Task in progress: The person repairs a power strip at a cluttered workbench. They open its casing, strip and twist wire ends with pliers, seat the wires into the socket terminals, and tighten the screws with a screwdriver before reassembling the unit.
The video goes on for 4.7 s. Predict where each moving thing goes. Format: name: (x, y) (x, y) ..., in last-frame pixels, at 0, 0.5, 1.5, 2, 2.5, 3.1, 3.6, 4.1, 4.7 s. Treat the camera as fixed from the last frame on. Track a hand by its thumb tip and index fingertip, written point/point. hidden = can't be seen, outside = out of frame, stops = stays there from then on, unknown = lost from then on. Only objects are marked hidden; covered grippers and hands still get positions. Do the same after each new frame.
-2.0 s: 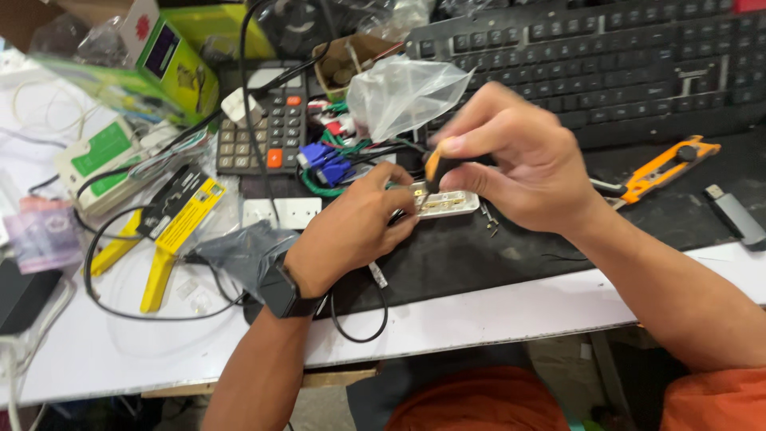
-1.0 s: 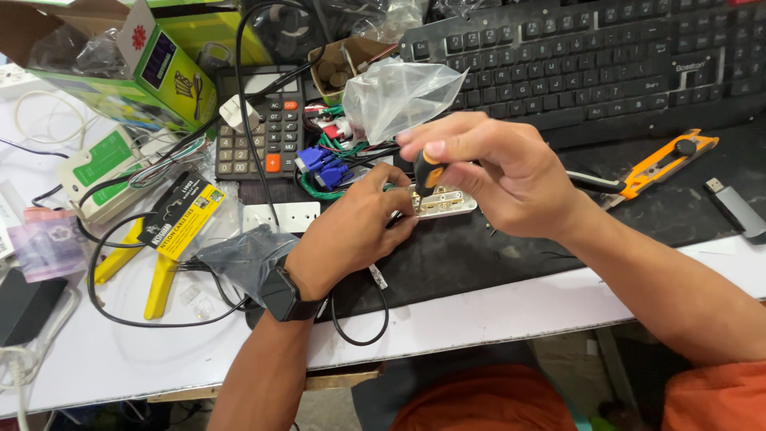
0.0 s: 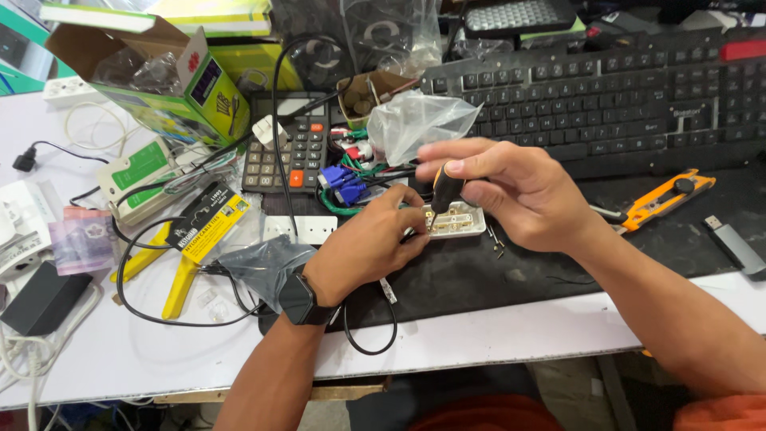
black and orange screwdriver: (444, 192) (453, 188) (445, 193) (455, 189) (461, 176) (453, 187) (452, 190) (448, 188) (444, 186)
black power cord with white tag: (372, 353) (372, 352) (372, 354) (372, 354) (369, 352) (362, 349) (374, 341) (376, 322) (377, 326)
left hand: (429, 243)/(423, 234) (427, 243)/(421, 236) (429, 245)/(423, 236) (429, 244)/(422, 235) (428, 241)/(422, 232) (414, 233)/(413, 222) (406, 204)/(398, 193) (377, 187)/(379, 176) (415, 224)/(421, 216)
right hand: (464, 198)/(461, 176) (456, 197)/(456, 169) (454, 206)/(456, 174) (447, 212)/(456, 171) (463, 190)/(475, 148) (454, 201)/(450, 165) (452, 202)/(450, 166) (447, 205)/(444, 170) (443, 204)/(435, 167)

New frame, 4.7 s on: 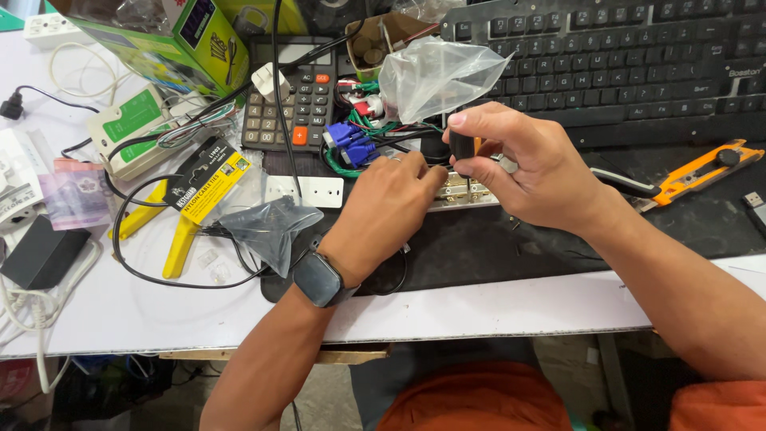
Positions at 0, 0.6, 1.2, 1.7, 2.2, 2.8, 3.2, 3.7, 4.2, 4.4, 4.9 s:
black and orange screwdriver: (463, 146) (468, 137) (492, 122) (491, 124) (483, 128) (478, 137) (488, 125) (471, 126) (477, 128) (473, 121) (479, 130)
left hand: (427, 187)/(434, 178) (436, 176)/(435, 176) (439, 174)/(438, 175) (437, 176)/(436, 177) (438, 177)/(437, 175) (427, 188)/(432, 182) (429, 191)/(432, 187) (451, 220)/(440, 199) (451, 218)/(435, 200) (452, 215)/(438, 196) (452, 214)/(441, 193)
right hand: (459, 166)/(454, 123) (466, 155)/(462, 109) (478, 143)/(504, 90) (476, 145)/(501, 94) (468, 151)/(486, 99) (483, 141)/(486, 108) (484, 137)/(494, 96) (486, 140)/(495, 111) (476, 140)/(492, 109) (480, 142)/(494, 107) (488, 142)/(497, 114)

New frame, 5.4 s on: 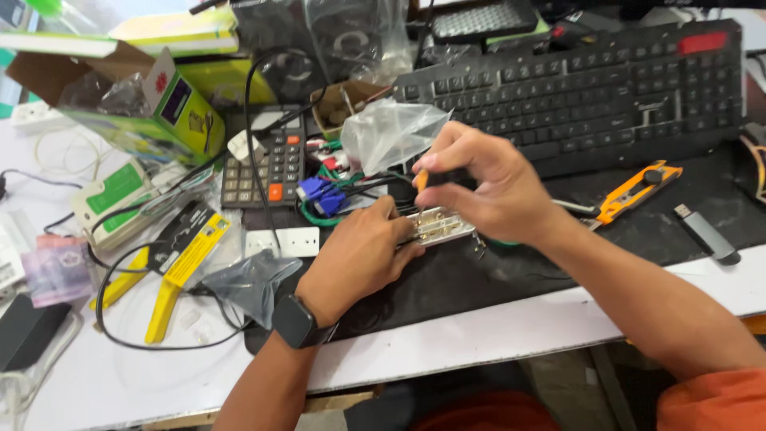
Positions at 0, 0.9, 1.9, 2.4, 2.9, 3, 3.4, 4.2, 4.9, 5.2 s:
black and orange screwdriver: (425, 182) (429, 174) (432, 245) (427, 250) (424, 251) (423, 249) (425, 232) (424, 243) (426, 242) (430, 248)
open white power strip base with brass terminals: (438, 225) (437, 227) (402, 246) (402, 242) (402, 245) (400, 244) (400, 236) (397, 240) (398, 238) (404, 237)
left hand: (422, 253)/(405, 239) (420, 253)/(407, 238) (389, 257)/(393, 241) (390, 251)/(389, 243) (396, 236)/(399, 223) (396, 236)/(397, 225) (387, 231)/(379, 229) (387, 237)/(386, 230) (383, 230)/(386, 223) (385, 227)/(382, 215)
right hand: (423, 201)/(426, 170) (423, 194)/(429, 154) (441, 260)/(406, 242) (439, 264)/(405, 248) (436, 265)/(409, 247) (433, 265)/(407, 245) (418, 254)/(402, 228) (432, 259)/(399, 237) (439, 258)/(400, 242) (443, 260)/(398, 246)

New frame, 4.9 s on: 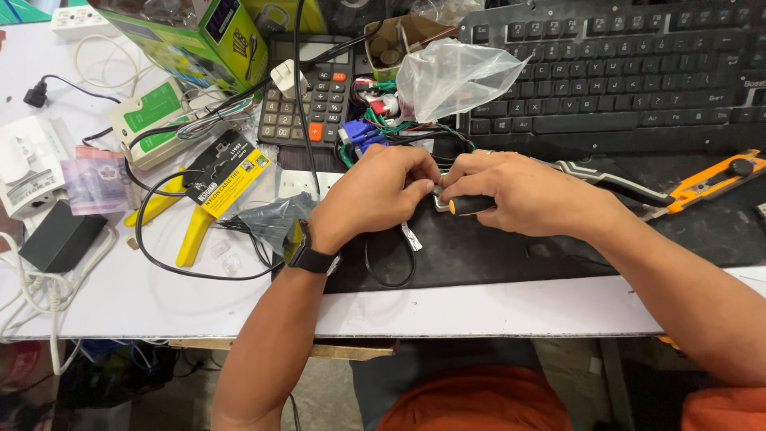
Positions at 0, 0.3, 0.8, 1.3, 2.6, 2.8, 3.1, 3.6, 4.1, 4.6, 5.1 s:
black and orange screwdriver: (470, 205) (474, 211) (468, 200) (467, 205) (558, 155) (536, 143) (513, 163) (528, 161) (542, 159) (556, 158) (586, 187)
white power strip socket cover: (306, 184) (306, 184) (306, 184) (306, 184) (306, 184) (306, 184) (306, 184) (368, 169) (460, 171) (398, 169) (396, 195)
black and grey pliers: (604, 183) (604, 183) (604, 183) (604, 183) (569, 190) (566, 200) hidden hidden hidden (576, 187) (576, 187)
black power cord with white tag: (390, 286) (390, 283) (394, 286) (393, 292) (378, 308) stops
left hand: (428, 186)/(430, 179) (430, 183)/(427, 169) (434, 182)/(427, 174) (433, 189)/(423, 178) (414, 166)/(425, 141) (338, 91)/(343, 80) (345, 146)/(348, 136) (379, 185)/(370, 155) (462, 206)/(449, 165) (386, 168)/(376, 152) (413, 199)/(401, 182)
right hand: (481, 223)/(443, 201) (486, 226)/(439, 205) (477, 220)/(447, 198) (477, 222)/(444, 197) (544, 169)/(539, 154) (520, 163)/(518, 146) (488, 172)/(485, 162) (486, 157)/(480, 139) (492, 172)/(490, 152) (528, 183)/(536, 158) (591, 198)/(610, 183)

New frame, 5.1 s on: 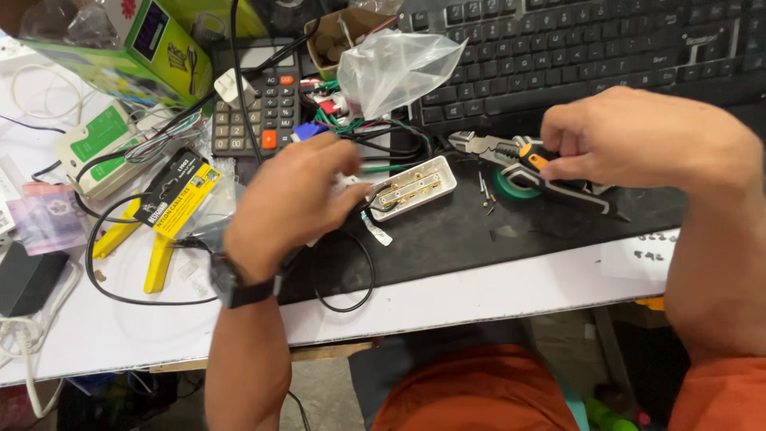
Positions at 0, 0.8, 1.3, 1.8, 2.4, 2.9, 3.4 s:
black and orange screwdriver: (541, 160) (546, 162) (546, 107) (562, 64) (539, 70) (523, 78) (514, 85)
open white power strip base with brass terminals: (412, 188) (414, 187) (416, 186) (426, 185) stops
white power strip socket cover: (349, 192) (332, 202) hidden hidden hidden hidden hidden
left hand: (369, 193)/(356, 178) (469, 183)/(469, 175) (412, 166)/(421, 162) (433, 170)/(431, 155) (433, 169)/(425, 159) (433, 169)/(426, 162) (432, 171)/(430, 162)
right hand: (546, 171)/(564, 154) (542, 171)/(541, 145) (540, 122)/(532, 85) (572, 52)/(598, 2) (510, 103)/(581, 12) (501, 108)/(558, 15) (494, 120)/(546, 20)

